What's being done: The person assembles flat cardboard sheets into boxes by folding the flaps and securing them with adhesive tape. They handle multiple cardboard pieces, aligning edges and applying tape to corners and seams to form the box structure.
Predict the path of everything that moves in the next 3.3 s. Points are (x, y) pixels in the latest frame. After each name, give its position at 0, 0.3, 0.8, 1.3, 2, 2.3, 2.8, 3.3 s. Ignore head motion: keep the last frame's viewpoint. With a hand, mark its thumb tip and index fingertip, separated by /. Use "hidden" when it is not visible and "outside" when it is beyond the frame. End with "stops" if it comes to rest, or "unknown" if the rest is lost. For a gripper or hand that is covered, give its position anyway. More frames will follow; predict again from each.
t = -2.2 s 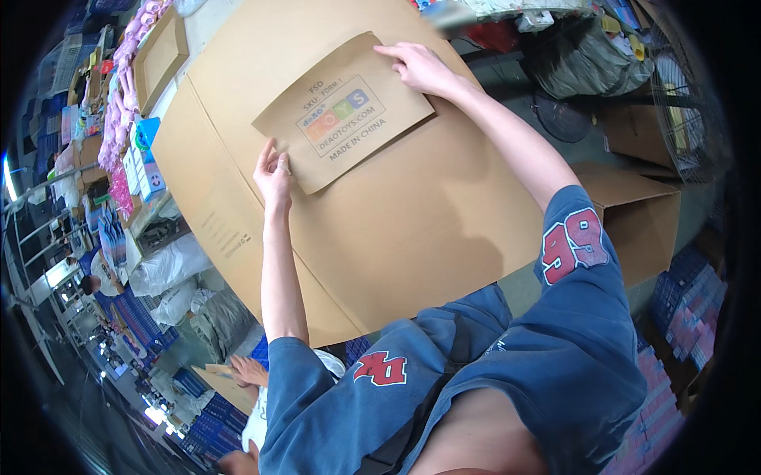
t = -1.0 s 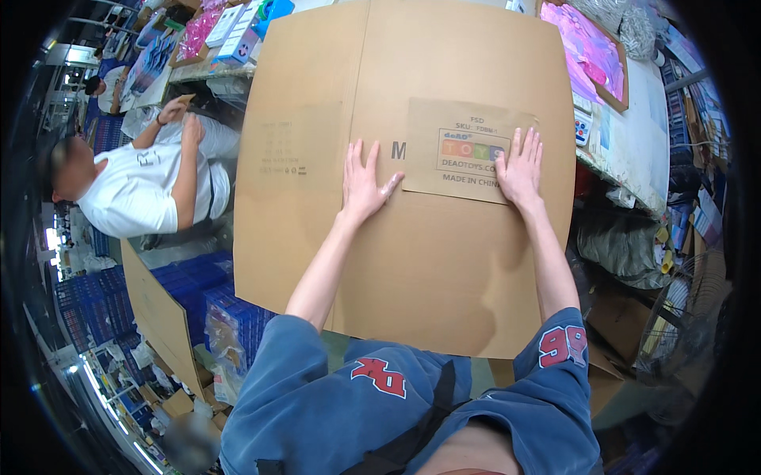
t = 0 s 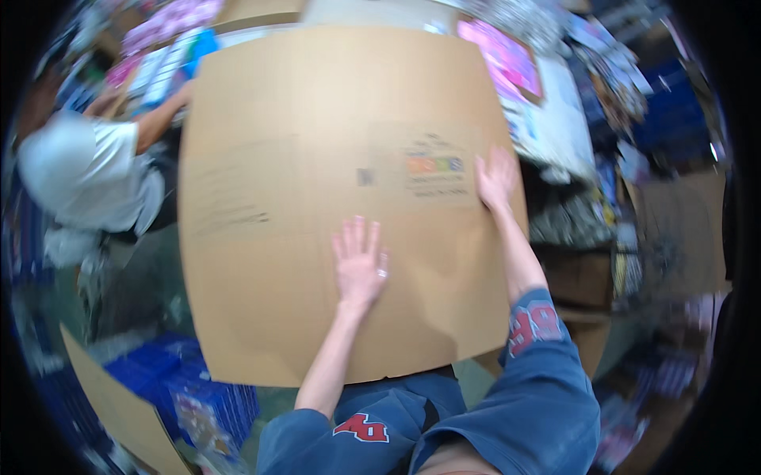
left hand: (384, 251)/(374, 225) (401, 298)/(392, 273) (375, 359)/(363, 344) (323, 399)/(319, 393) (211, 409)/(201, 398) (228, 402)/(221, 390) (184, 342)/(186, 333) (198, 343)/(204, 341)
right hand: (478, 162)/(497, 147) (436, 202)/(451, 177) (364, 267)/(360, 237) (396, 385)/(411, 376) (388, 451)/(390, 447) (341, 400)/(332, 387) (306, 420)/(302, 392) (252, 413)/(263, 405)

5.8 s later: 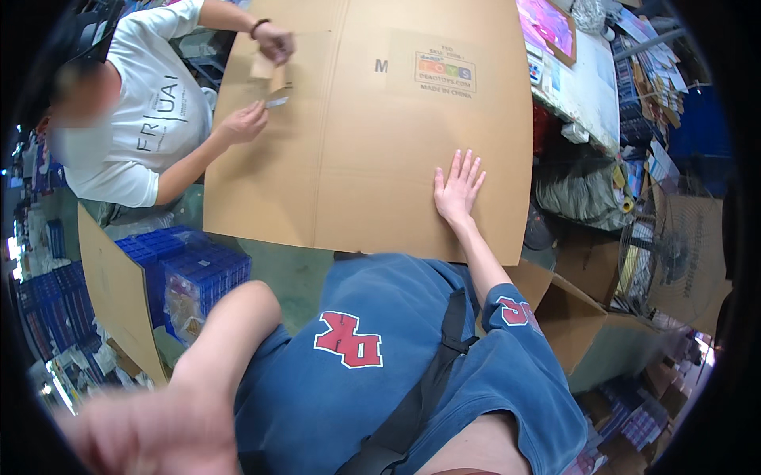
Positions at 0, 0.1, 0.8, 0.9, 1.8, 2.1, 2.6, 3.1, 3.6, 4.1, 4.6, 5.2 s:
left hand: outside (207, 357)/(215, 266) (373, 147)/(359, 120) (382, 125)/(365, 96) (387, 106)/(377, 93) (401, 107)/(387, 78) (399, 88)/(377, 67) (402, 84)/(375, 62) (404, 176)/(387, 156) (366, 199)/(352, 183) stops
right hand: (438, 172)/(460, 152) (438, 172)/(460, 152) (423, 138)/(448, 120) stops

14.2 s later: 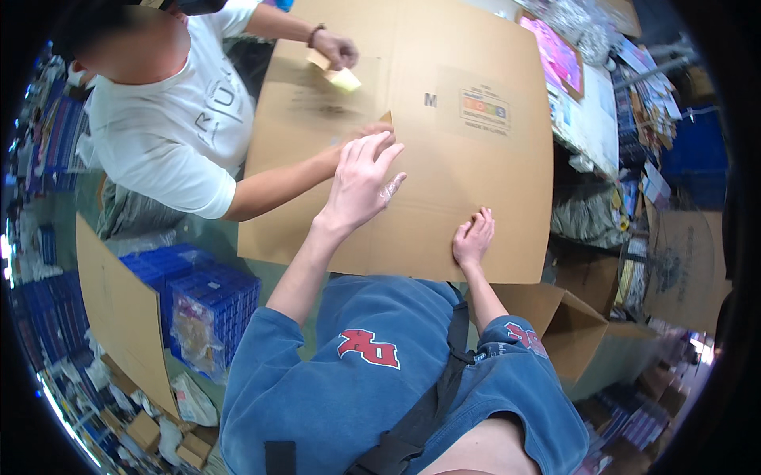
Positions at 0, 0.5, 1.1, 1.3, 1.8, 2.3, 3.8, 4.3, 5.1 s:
small square brown adhesive patch: (386, 120) (386, 120) (386, 120) (462, 142) (494, 136) (468, 134) (437, 83) (415, 100) (426, 98)
left hand: (401, 173)/(398, 151) (447, 203)/(448, 183) (436, 238)/(432, 225) (436, 228)/(431, 214) (450, 155)/(434, 133) (439, 148)/(425, 133) (418, 101)/(409, 102) (418, 107)/(375, 108) (413, 101)/(391, 96)
right hand: (468, 224)/(476, 214) (463, 224)/(472, 216) (448, 116)/(429, 121) (452, 132)/(433, 139) (492, 127)/(469, 131) (466, 141)/(463, 140) (438, 87)/(435, 94) (415, 111)/(415, 115) (463, 116)/(459, 119)

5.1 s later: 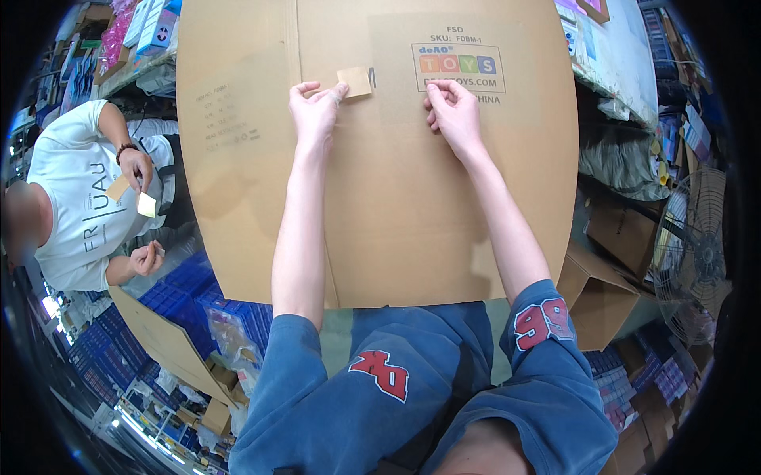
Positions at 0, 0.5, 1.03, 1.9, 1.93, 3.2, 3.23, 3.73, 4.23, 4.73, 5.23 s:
left hand: (345, 84)/(316, 83) (355, 78)/(321, 78) (353, 80)/(321, 78) (353, 81)/(325, 79) (353, 81)/(325, 79) (309, 119)/(287, 121) (309, 131)/(285, 129) (329, 182)/(299, 163) (341, 223)/(312, 200) (349, 287)/(338, 267) (362, 319)/(344, 315)
right hand: (426, 85)/(424, 86) (431, 82)/(429, 88) (431, 83)/(428, 89) (432, 84)/(429, 89) (432, 84)/(429, 89) (370, 81)/(375, 61) (371, 82)/(376, 61) (363, 96)/(356, 71) (354, 119)/(377, 66) (379, 174)/(405, 117) (404, 270)/(422, 243)

